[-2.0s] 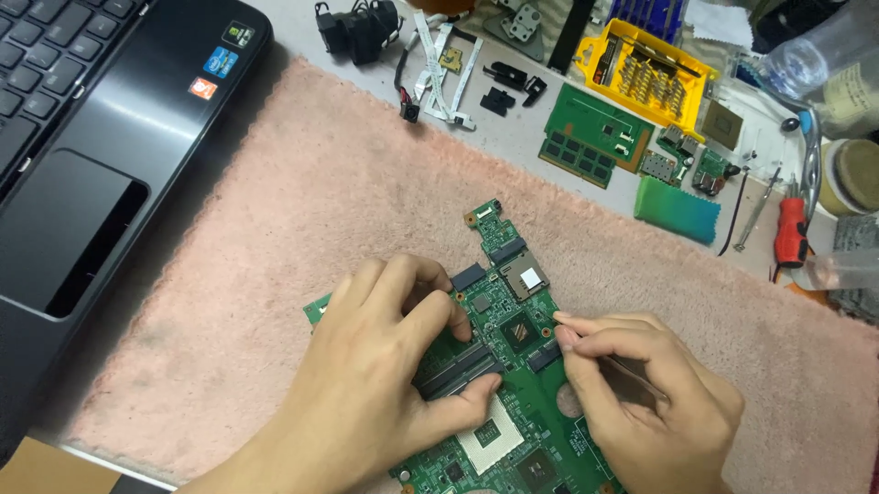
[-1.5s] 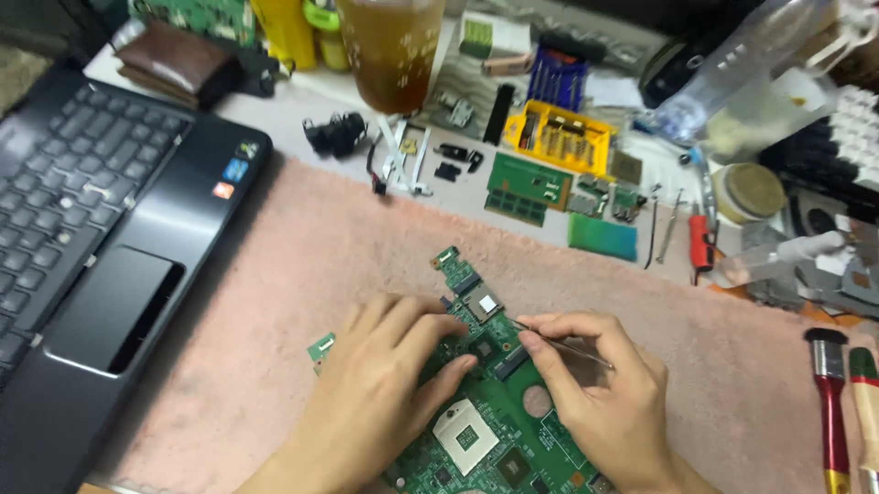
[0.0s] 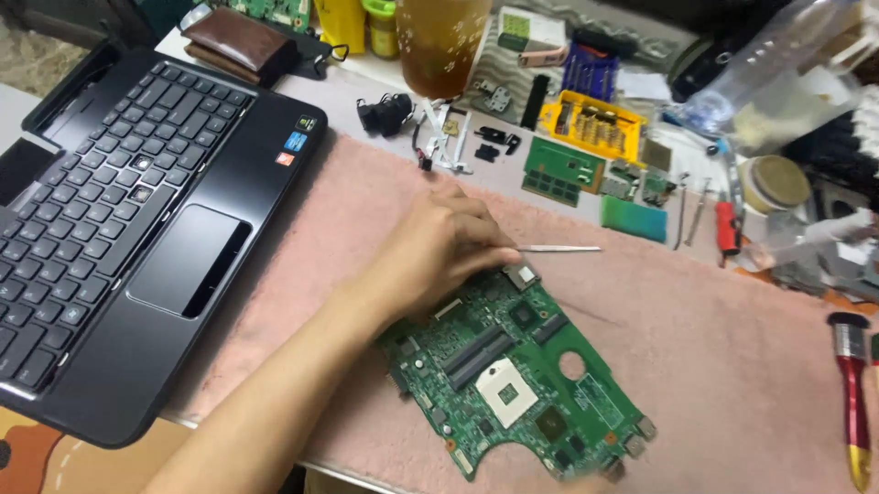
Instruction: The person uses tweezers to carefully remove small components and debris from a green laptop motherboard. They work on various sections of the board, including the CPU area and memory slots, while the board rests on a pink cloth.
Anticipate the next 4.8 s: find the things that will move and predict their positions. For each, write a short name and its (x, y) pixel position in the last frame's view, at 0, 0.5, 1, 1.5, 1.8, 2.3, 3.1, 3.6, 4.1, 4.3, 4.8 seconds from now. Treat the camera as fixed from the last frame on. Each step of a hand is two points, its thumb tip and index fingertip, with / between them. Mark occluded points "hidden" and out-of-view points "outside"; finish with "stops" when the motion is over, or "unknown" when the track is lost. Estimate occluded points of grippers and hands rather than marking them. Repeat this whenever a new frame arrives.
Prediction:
green laptop motherboard: (503, 361) (508, 342) (512, 333) (520, 333) (521, 334) (519, 334) (512, 332) stops
metal tweezers: (559, 248) (604, 277) (589, 290) (595, 290) (595, 291) (598, 292) (584, 292) (585, 292) (580, 293) stops
left hand: (523, 265)/(514, 259) (527, 273)/(534, 248) (516, 259)/(515, 240) (524, 256)/(522, 238) (525, 254)/(523, 237) (523, 256)/(522, 238) (521, 255)/(513, 241) (521, 256)/(508, 243) stops
right hand: (534, 468)/(509, 488) (574, 298)/(573, 286) (554, 308)/(562, 303) (560, 304)/(554, 305) (561, 304)/(555, 306) (564, 305)/(554, 306) (561, 305)/(552, 308) (561, 308)/(551, 307) (563, 306)/(548, 310) (565, 307)/(550, 312) (557, 305)/(549, 307)

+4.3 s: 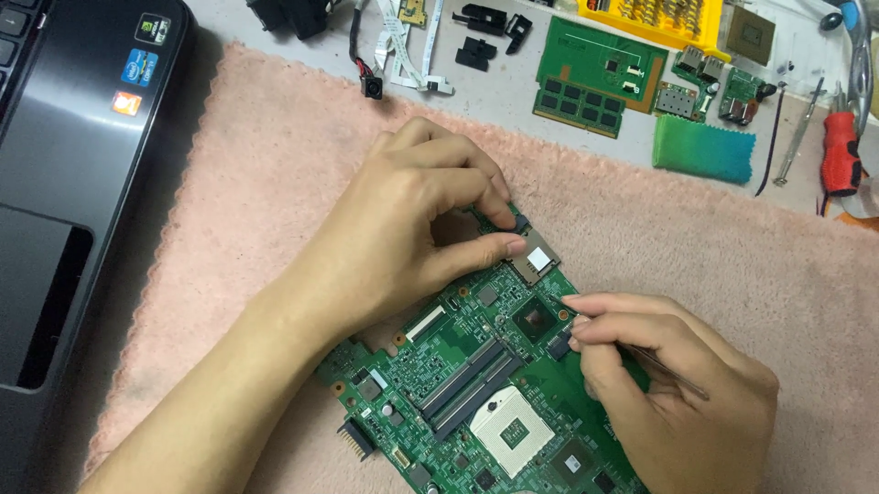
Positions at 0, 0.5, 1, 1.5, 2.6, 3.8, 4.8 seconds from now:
green laptop motherboard: (512, 386) (510, 386) (510, 387) (510, 385) (510, 387) (530, 411) (496, 401)
metal tweezers: (637, 351) (635, 350) (634, 349) (631, 347) (635, 346) (752, 299) (763, 284)
left hand: (528, 255)/(504, 232) (527, 256)/(502, 234) (526, 255)/(502, 235) (527, 256)/(502, 235) (528, 257)/(504, 234) (523, 400)/(447, 329) (496, 387)/(492, 274)
right hand: (597, 323)/(575, 337) (586, 323)/(574, 330) (589, 321)/(576, 334) (585, 319)/(572, 328) (586, 320)/(577, 331) (702, 301)/(708, 283) (724, 285)/(713, 265)

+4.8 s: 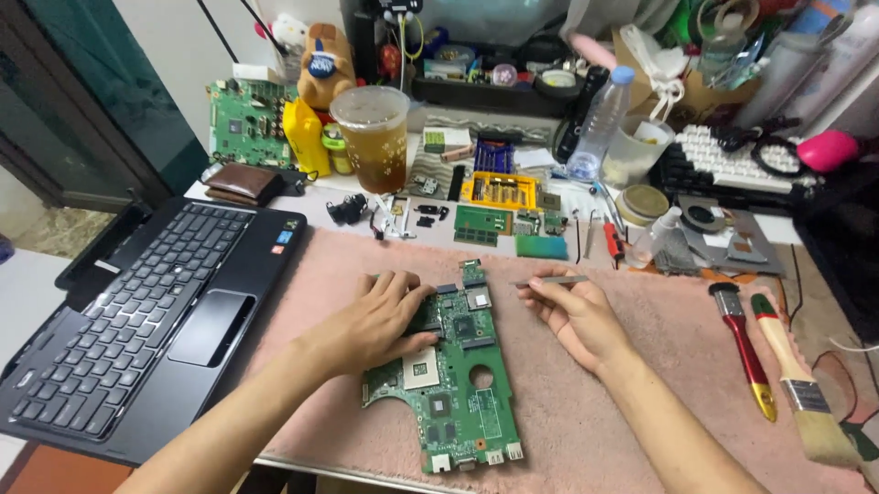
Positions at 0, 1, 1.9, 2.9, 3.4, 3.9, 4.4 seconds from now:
green laptop motherboard: (439, 354) (430, 339) stops
metal tweezers: (551, 281) (506, 294) (509, 302) stops
left hand: (435, 339)/(429, 289) (456, 331)/(448, 323) stops
right hand: (535, 285)/(530, 279) (490, 306)/(487, 302) (496, 312)/(493, 308) stops

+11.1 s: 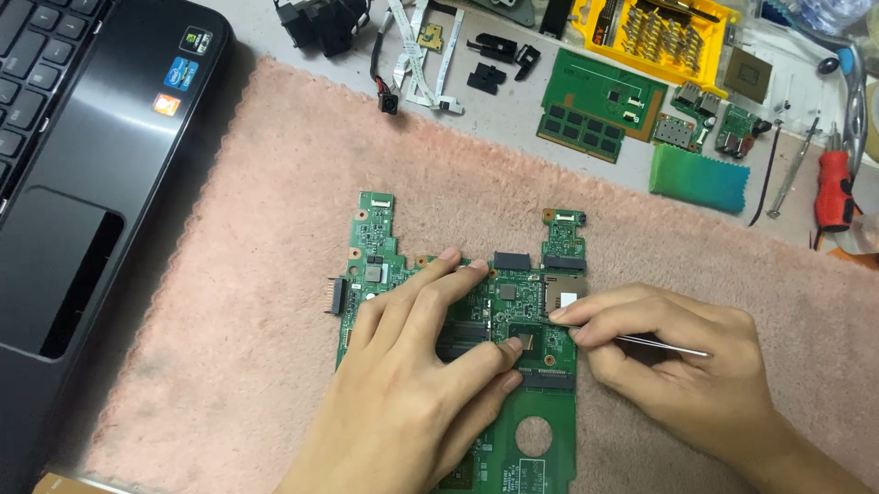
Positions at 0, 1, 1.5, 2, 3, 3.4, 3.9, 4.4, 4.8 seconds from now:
green laptop motherboard: (464, 384) (460, 377) (465, 377) (467, 380) (467, 383) (466, 402) (473, 406) (474, 435) (453, 466)
metal tweezers: (630, 339) (623, 334) (624, 333) (625, 329) (648, 301) (661, 287) (685, 300) (712, 292) (707, 277)
left hand: (518, 375)/(507, 355) (518, 363)/(505, 360) (521, 363)/(508, 359) (523, 366)/(511, 356) (525, 373)/(506, 355) (579, 430)/(464, 352) (595, 369)/(423, 285) (588, 392)/(427, 278) (573, 451)/(439, 297)
right hand: (581, 337)/(579, 345) (563, 339)/(597, 334) (566, 339)/(595, 332) (568, 336)/(594, 328) (593, 321)/(622, 309) (612, 306)/(640, 293) (631, 309)/(662, 302) (656, 304)/(686, 290) (663, 290)/(697, 272)

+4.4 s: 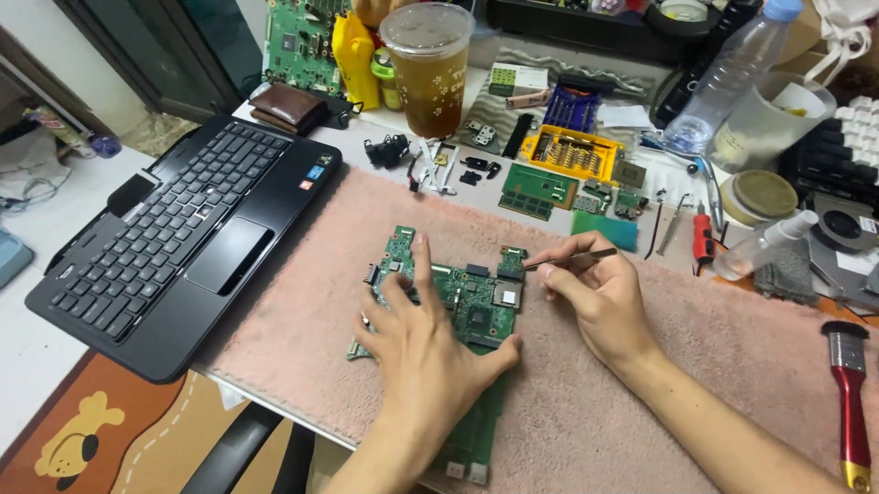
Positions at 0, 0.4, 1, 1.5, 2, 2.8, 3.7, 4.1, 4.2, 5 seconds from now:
green laptop motherboard: (439, 343) (422, 340) (399, 285) stops
metal tweezers: (569, 259) (572, 257) (573, 253) (522, 290) (491, 304) stops
left hand: (519, 340)/(414, 236) (500, 360)/(416, 235) (444, 355)/(446, 210) (427, 360)/(452, 223) (426, 358)/(416, 227) stops
right hand: (543, 269)/(554, 258) (551, 267)/(566, 254) (553, 264)/(571, 247) (502, 306)/(512, 294) (470, 318)/(477, 304) stops

